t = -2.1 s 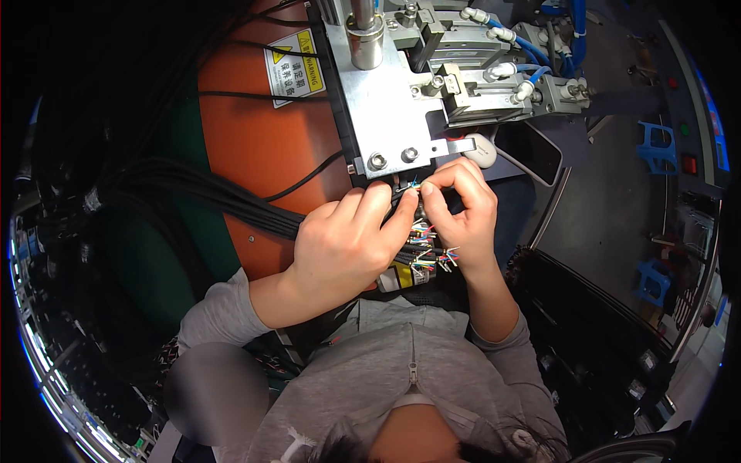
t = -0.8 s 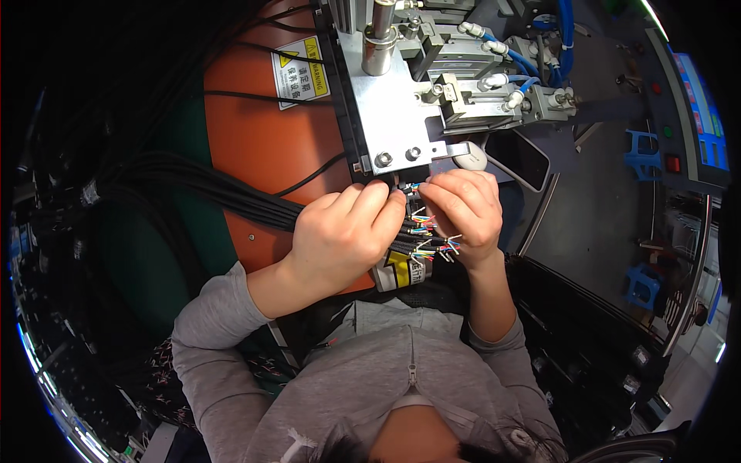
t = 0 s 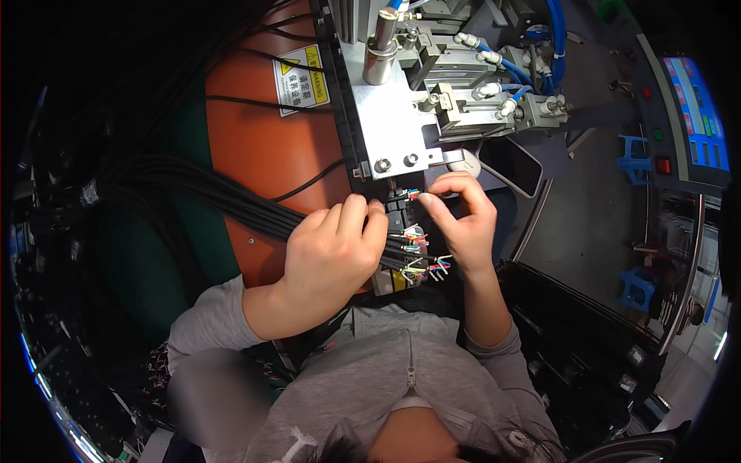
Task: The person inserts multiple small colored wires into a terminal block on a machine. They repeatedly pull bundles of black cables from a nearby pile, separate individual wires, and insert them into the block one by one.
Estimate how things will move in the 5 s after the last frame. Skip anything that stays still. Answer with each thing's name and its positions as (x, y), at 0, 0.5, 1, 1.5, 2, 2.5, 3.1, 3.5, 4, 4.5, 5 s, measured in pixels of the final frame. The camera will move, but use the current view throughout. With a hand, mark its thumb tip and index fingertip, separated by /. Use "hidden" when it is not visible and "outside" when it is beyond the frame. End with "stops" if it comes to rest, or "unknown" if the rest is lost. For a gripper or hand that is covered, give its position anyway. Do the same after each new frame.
black cable with colored wires: hidden hidden (402, 226) (404, 209) (403, 207) (417, 209) (405, 196) (398, 197) hidden hidden hidden
left hand: (361, 221)/(368, 209) (351, 230)/(375, 210) (393, 248)/(398, 211) (395, 235)/(390, 217) (385, 229)/(388, 218) (384, 234)/(407, 210) (381, 218)/(406, 198) (373, 219)/(380, 205) (389, 232)/(405, 207) (398, 232)/(390, 220) (389, 230)/(394, 215)
right hand: (425, 197)/(429, 191) (391, 238)/(387, 224) (405, 236)/(417, 224) (405, 216)/(415, 205) (411, 206)/(426, 206) (426, 212)/(429, 211) (417, 193)/(422, 196) (411, 188)/(416, 189) (409, 233)/(417, 218) (410, 220)/(413, 214) (421, 213)/(432, 218)

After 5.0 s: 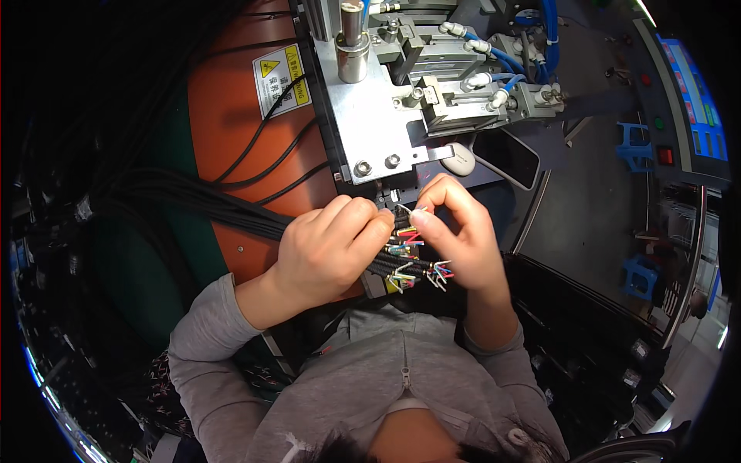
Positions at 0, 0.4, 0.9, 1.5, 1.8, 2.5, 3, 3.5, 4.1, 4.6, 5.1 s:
black cable with colored wires: (399, 214) (395, 196) (394, 197) (375, 192) hidden hidden hidden hidden hidden hidden hidden
black cable with colored wires: hidden hidden hidden hidden (393, 220) (391, 210) (399, 205) (394, 197) (395, 196) hidden hidden
left hand: (379, 232)/(383, 218) (373, 226)/(398, 201) (373, 229)/(384, 202) (350, 221)/(358, 206) (371, 224)/(382, 202) (374, 222)/(373, 211) (371, 224)/(384, 205) (368, 226)/(392, 201) (370, 221)/(381, 198) (358, 220)/(358, 201) (383, 240)/(387, 214)
right hand: (411, 214)/(423, 219) (408, 193)/(413, 191) (406, 191)/(410, 194) (405, 198)/(412, 187) (394, 232)/(402, 215) (393, 211)/(403, 200) (408, 212)/(416, 206) (408, 198)/(415, 202) (404, 191)/(406, 194) (396, 238)/(392, 217) (393, 231)/(407, 220)

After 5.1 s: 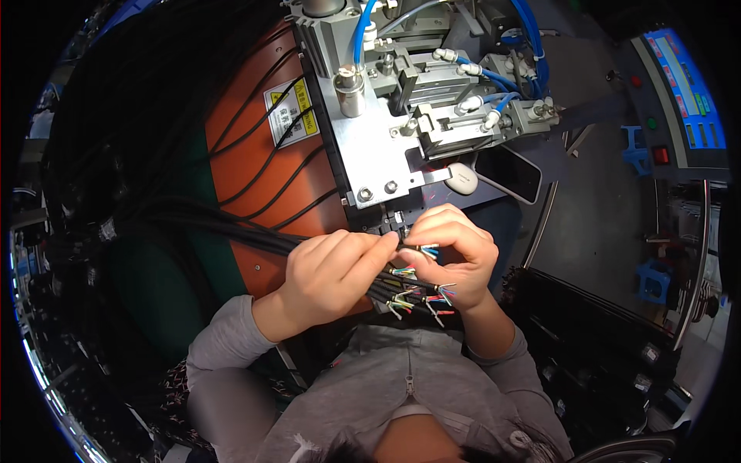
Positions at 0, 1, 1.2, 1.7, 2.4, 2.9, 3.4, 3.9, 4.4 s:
bundle of black cables: (257, 236) (263, 240) (264, 241) (264, 240) (270, 249) (267, 240) (257, 233) stops
black cable with colored wires: (405, 247) (412, 228) (407, 226) (407, 227) (400, 217) (400, 217) hidden hidden hidden
black cable with colored wires: hidden hidden hidden hidden hidden hidden (410, 256) (415, 228) (393, 225)
left hand: (387, 259)/(389, 236) (383, 260)/(391, 226) (377, 254)/(392, 227) (377, 257)/(390, 224) (370, 243)/(396, 221) (378, 238)/(388, 219) (373, 240)/(371, 225) (390, 253)/(395, 231) (387, 252)/(383, 238)
right hand: (397, 251)/(409, 241) (421, 231)/(426, 231) (411, 226)/(423, 222) (415, 230)/(425, 226) (410, 216)/(417, 220) (408, 217)/(411, 220) (418, 265)/(416, 251) (414, 238)/(423, 226) (394, 229)/(403, 221)

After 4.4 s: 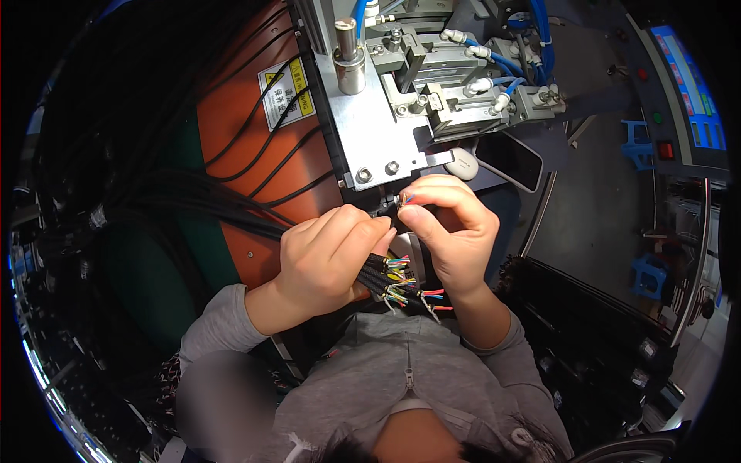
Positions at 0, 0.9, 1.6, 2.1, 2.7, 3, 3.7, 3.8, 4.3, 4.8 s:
bundle of black cables: (251, 220) (263, 232) (260, 224) (246, 221) (239, 222) (252, 229) stops
left hand: (386, 237)/(382, 222) (374, 235)/(396, 203) (375, 226)/(387, 202) (352, 230)/(353, 213) (377, 257)/(385, 227) (399, 251)/(392, 230) (393, 242)/(387, 225) (393, 240)/(388, 226) (386, 244)/(382, 227) (381, 242)/(394, 215)
right hand: (394, 213)/(404, 205) (412, 202)/(419, 205) (404, 196)/(405, 190) (405, 227)/(398, 214) (399, 238)/(406, 222) (419, 242)/(409, 235) (405, 233)/(404, 210) (408, 231)/(411, 213) (402, 231)/(403, 222) (413, 231)/(414, 221)

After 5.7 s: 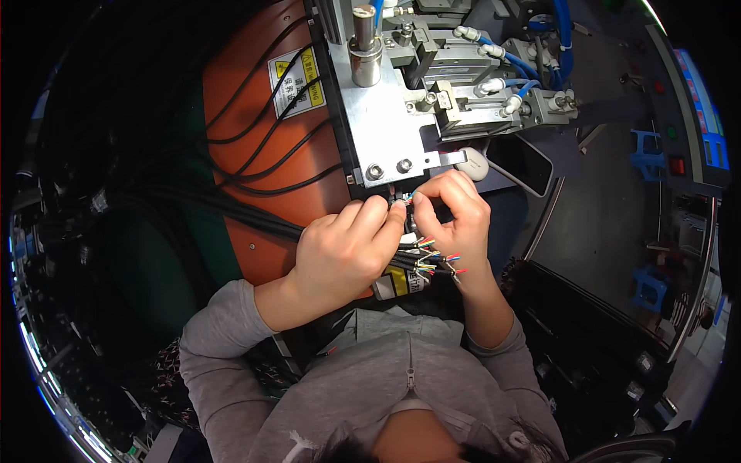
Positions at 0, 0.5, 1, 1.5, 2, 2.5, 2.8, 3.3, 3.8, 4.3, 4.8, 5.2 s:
bundle of black cables: (264, 221) (265, 217) (265, 215) (261, 215) (257, 217) (185, 216) (221, 215) (249, 212) (256, 217) (265, 220) (272, 224) (268, 218)
black cable with colored wires: hidden hidden hidden hidden hidden (298, 232) (369, 249) (407, 228) (397, 217) (417, 215) (409, 197) (407, 197)
left hand: (382, 226)/(400, 203) (383, 221)/(404, 197) (377, 224)/(403, 196) (377, 228)/(392, 209) (361, 223)/(369, 207) (265, 238)/(318, 170) (347, 322)/(344, 279) (394, 257)/(390, 227) (380, 243)/(385, 221) (386, 246)/(412, 221) (384, 224)/(407, 202) (381, 223)/(406, 200)
right hand: (419, 194)/(424, 198) (415, 191)/(421, 189) (417, 187)/(421, 194) (406, 217)/(409, 196) (438, 198)/(437, 185) (304, 243)/(301, 213) (367, 256)/(377, 242) (403, 230)/(418, 213) (404, 217)/(419, 210) (426, 217)/(431, 212) (422, 201)/(429, 205) (418, 196)/(424, 197)

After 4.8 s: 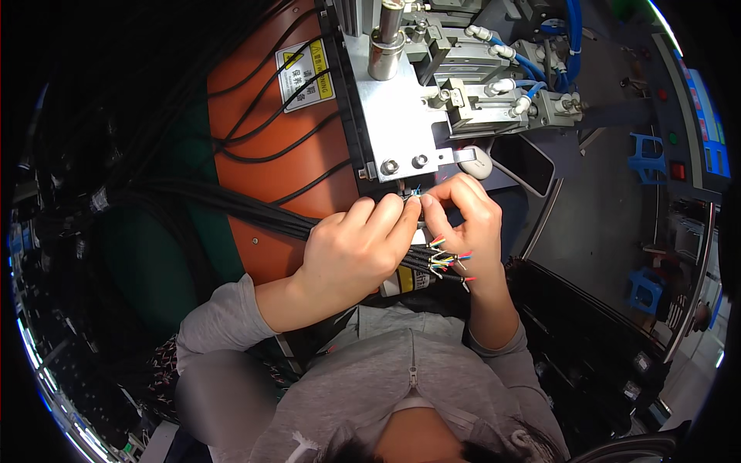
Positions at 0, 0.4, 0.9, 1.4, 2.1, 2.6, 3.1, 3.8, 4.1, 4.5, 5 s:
bundle of black cables: (276, 219) (272, 213) (272, 210) (273, 210) (275, 211) (263, 200) (255, 208) (269, 205) (265, 205) (261, 201) (258, 200)
left hand: (389, 221)/(413, 199) (386, 219)/(412, 197) (391, 221)/(406, 199) (391, 218)/(407, 197) (392, 219)/(408, 198) (373, 210)/(396, 190) (359, 206)/(382, 186) (388, 216)/(406, 196) (381, 219)/(396, 198) (392, 225)/(392, 210) (395, 236)/(401, 223)
right hand: (427, 198)/(434, 202) (423, 193)/(429, 195) (421, 188)/(425, 189) (437, 192)/(442, 184) (428, 202)/(435, 192) (413, 203)/(419, 188) (407, 199)/(416, 198) (426, 202)/(433, 195) (423, 195)/(426, 192) (428, 259)/(429, 243) (415, 267)/(419, 233)

